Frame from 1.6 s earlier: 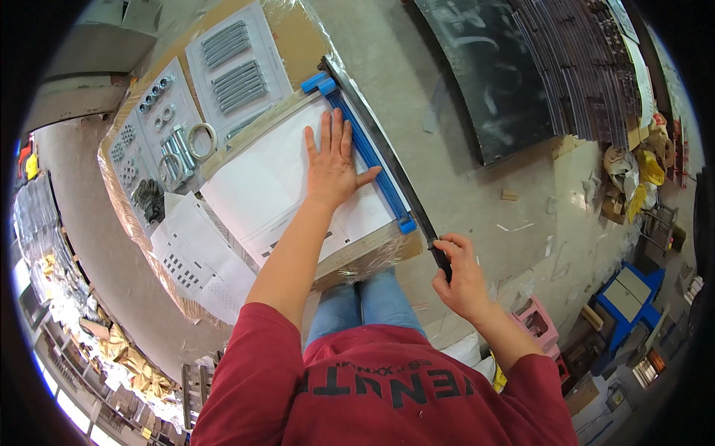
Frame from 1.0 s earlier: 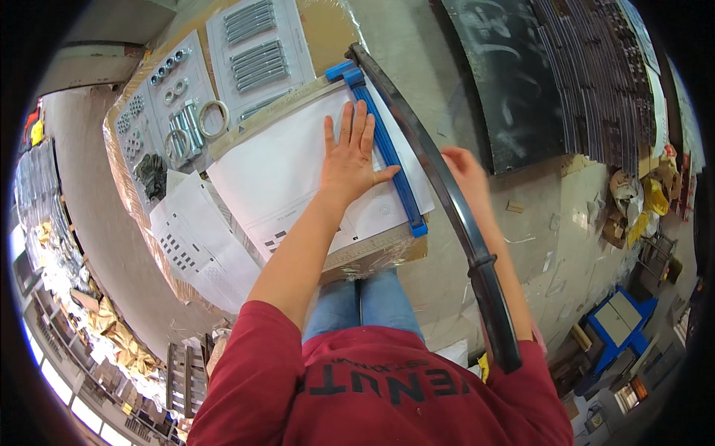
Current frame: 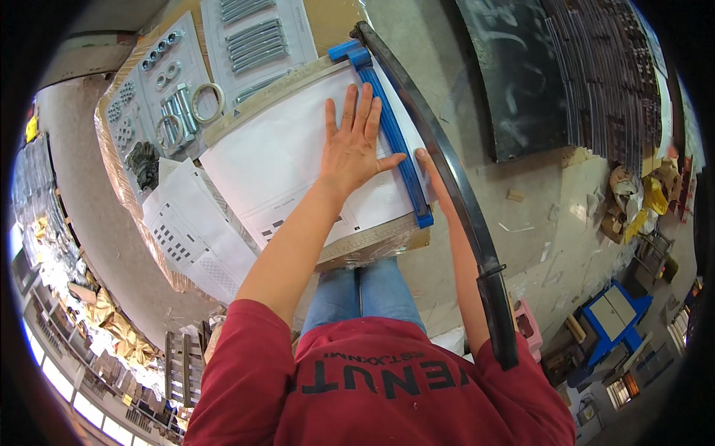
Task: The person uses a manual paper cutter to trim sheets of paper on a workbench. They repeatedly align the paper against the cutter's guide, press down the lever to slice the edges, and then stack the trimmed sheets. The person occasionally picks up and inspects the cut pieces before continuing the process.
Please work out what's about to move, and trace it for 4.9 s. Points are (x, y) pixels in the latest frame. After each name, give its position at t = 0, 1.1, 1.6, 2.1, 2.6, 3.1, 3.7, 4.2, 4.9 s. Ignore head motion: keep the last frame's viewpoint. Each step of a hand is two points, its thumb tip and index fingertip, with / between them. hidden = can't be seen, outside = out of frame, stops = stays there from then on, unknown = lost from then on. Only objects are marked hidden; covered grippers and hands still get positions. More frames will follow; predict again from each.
black paper cutter blade arm with handle: (452, 176) (452, 176) (452, 176) (452, 176) (465, 181) (417, 148) (399, 131) (404, 125) (406, 124)
white sheet printed with black bars: (304, 159) (303, 156) (304, 158) (303, 161) (304, 162) (305, 164) (308, 165) (304, 162) (289, 198)
right hand: (421, 154)/(420, 153) (424, 174)/(423, 174) (425, 174)/(423, 176) (422, 176)/(421, 174) (504, 253)/(508, 205) (445, 245)/(450, 210) (429, 224)/(438, 197) (427, 222)/(437, 201) (427, 218)/(437, 203)

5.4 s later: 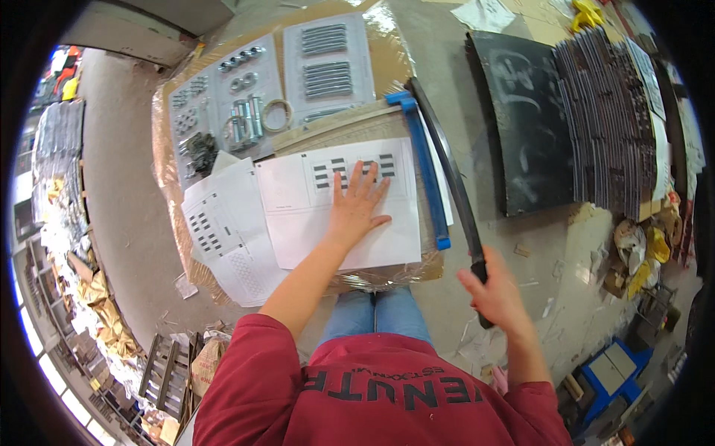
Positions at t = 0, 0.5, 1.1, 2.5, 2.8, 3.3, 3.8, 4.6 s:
black paper cutter blade arm with handle: (456, 186) (492, 173) (500, 172) (500, 172) (500, 172) (456, 184) (434, 173) (445, 172)
white sheet printed with black bars: (338, 205) (350, 187) (356, 184) (354, 189) (355, 184) (355, 183) (356, 183) (350, 236)
left hand: (389, 219)/(388, 179) (402, 182)/(404, 151) (406, 168)/(403, 135) (408, 163)/(417, 139) (406, 163)/(415, 140) (407, 162)/(415, 137) (407, 162)/(415, 139) (312, 198)/(300, 189)
right hand: (462, 274)/(477, 253) (545, 206)/(504, 195) (439, 161)/(439, 160) (435, 175)/(436, 178) (508, 185)/(497, 182) (480, 290)/(489, 251) (447, 261)/(457, 240) (397, 262)/(406, 260)

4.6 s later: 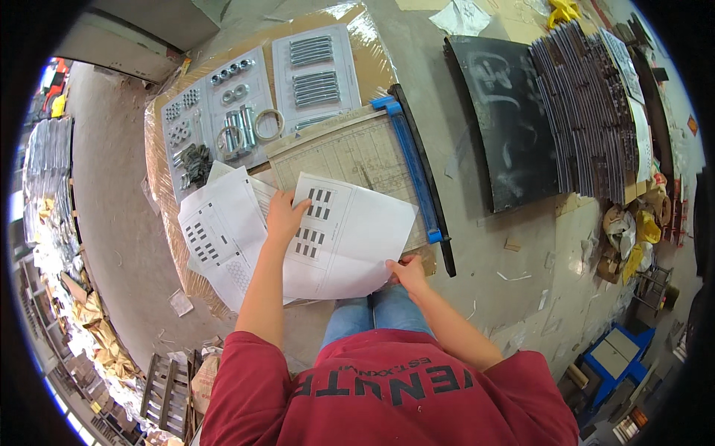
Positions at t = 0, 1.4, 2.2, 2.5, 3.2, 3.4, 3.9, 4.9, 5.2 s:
white sheet printed with black bars: (344, 237) (339, 195) (338, 182) (341, 182) (343, 187) stops
left hand: (307, 202)/(294, 195) (291, 237)/(291, 230) (346, 207)/(344, 181) stops
right hand: (391, 260)/(399, 258) (403, 218)/(396, 210) (394, 196)/(405, 200) stops

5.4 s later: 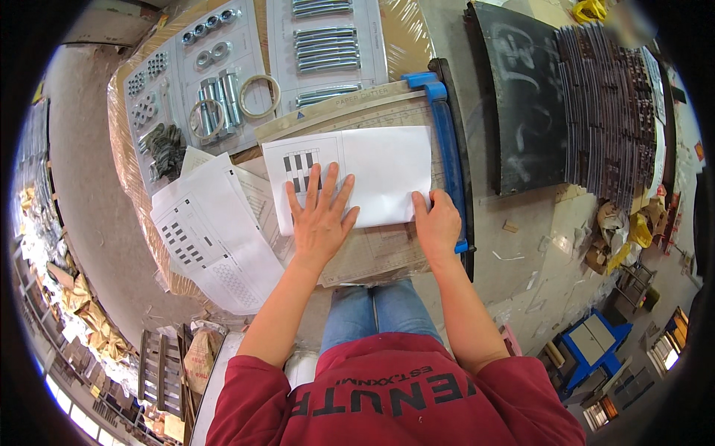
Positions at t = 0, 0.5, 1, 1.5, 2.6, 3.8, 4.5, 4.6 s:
white sheet printed with black bars: (351, 178) (350, 178) (352, 178) (352, 177) (455, 286) outside outside outside
right hand: (416, 196)/(429, 198) (416, 196)/(429, 200) (397, 221)/(401, 201) (428, 237)/(435, 220) (644, 369)/(647, 267) outside outside outside

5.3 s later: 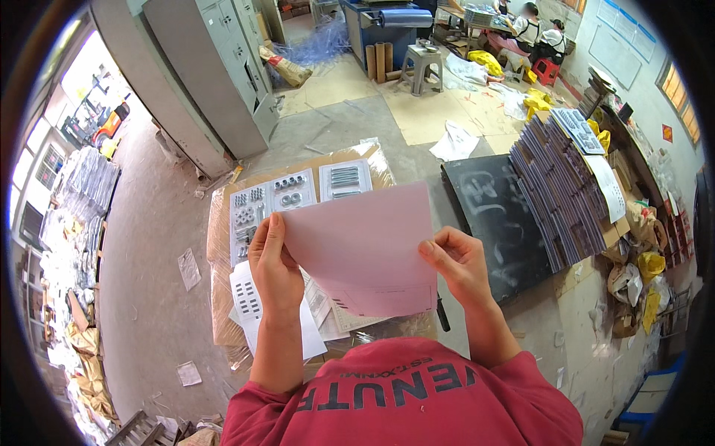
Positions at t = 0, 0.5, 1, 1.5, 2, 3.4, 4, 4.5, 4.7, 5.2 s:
black paper cutter blade arm with handle: (441, 312) (441, 312) (441, 312) (441, 312) (420, 254) (436, 206) stops
white sheet printed with black bars: (363, 248) (395, 247) (426, 241) (404, 255) (368, 292) (371, 270) (389, 259) (407, 246) stops
left hand: (272, 218)/(285, 217) (339, 245)/(346, 245) (365, 283)/(367, 275) (355, 251)/(357, 255) (345, 273)/(341, 274) (354, 252)/(351, 254) (380, 236)/(378, 233) (401, 248)/(399, 228) stops
right hand: (423, 246)/(425, 256) (457, 212)/(453, 222) (485, 199)/(478, 207) (444, 249)/(442, 258) (427, 307)/(446, 304) (405, 261)/(404, 249) (428, 241)/(430, 245) (440, 226)/(442, 229) stops

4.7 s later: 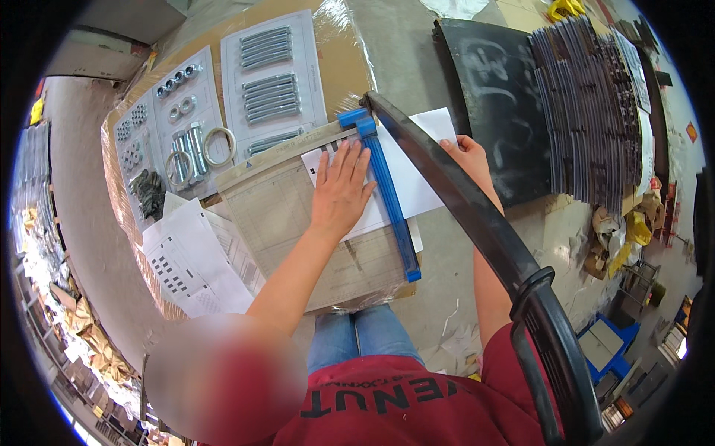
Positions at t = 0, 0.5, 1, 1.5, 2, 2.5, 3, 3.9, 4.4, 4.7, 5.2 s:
black paper cutter blade arm with handle: (487, 225) (487, 225) (487, 225) (487, 225) (487, 225) (443, 226) (411, 211) (398, 187) (405, 200) stops
white sheet printed with black bars: (382, 176) (381, 176) (381, 177) (381, 178) (375, 178) (372, 184) (371, 185) (341, 192) (326, 267) (332, 252) (180, 185)
left hand: (372, 184)/(367, 150) (371, 183)/(367, 149) (370, 182)/(377, 151) (370, 182)/(377, 151) (371, 182)/(377, 151) (371, 181)/(375, 151) (369, 181)/(373, 151) (306, 170)/(294, 164) (296, 278)/(294, 260) (298, 305)/(288, 275) (162, 223)/(158, 210)
right hand: (441, 142)/(445, 143) (441, 142)/(446, 139) (439, 142)/(446, 138) (438, 142)/(445, 137) (543, 140)/(505, 125) (488, 340)/(487, 330) (438, 317)/(440, 310) (416, 287)/(422, 277) (382, 249)/(355, 253) (364, 257)/(365, 244) (370, 242)/(366, 236)

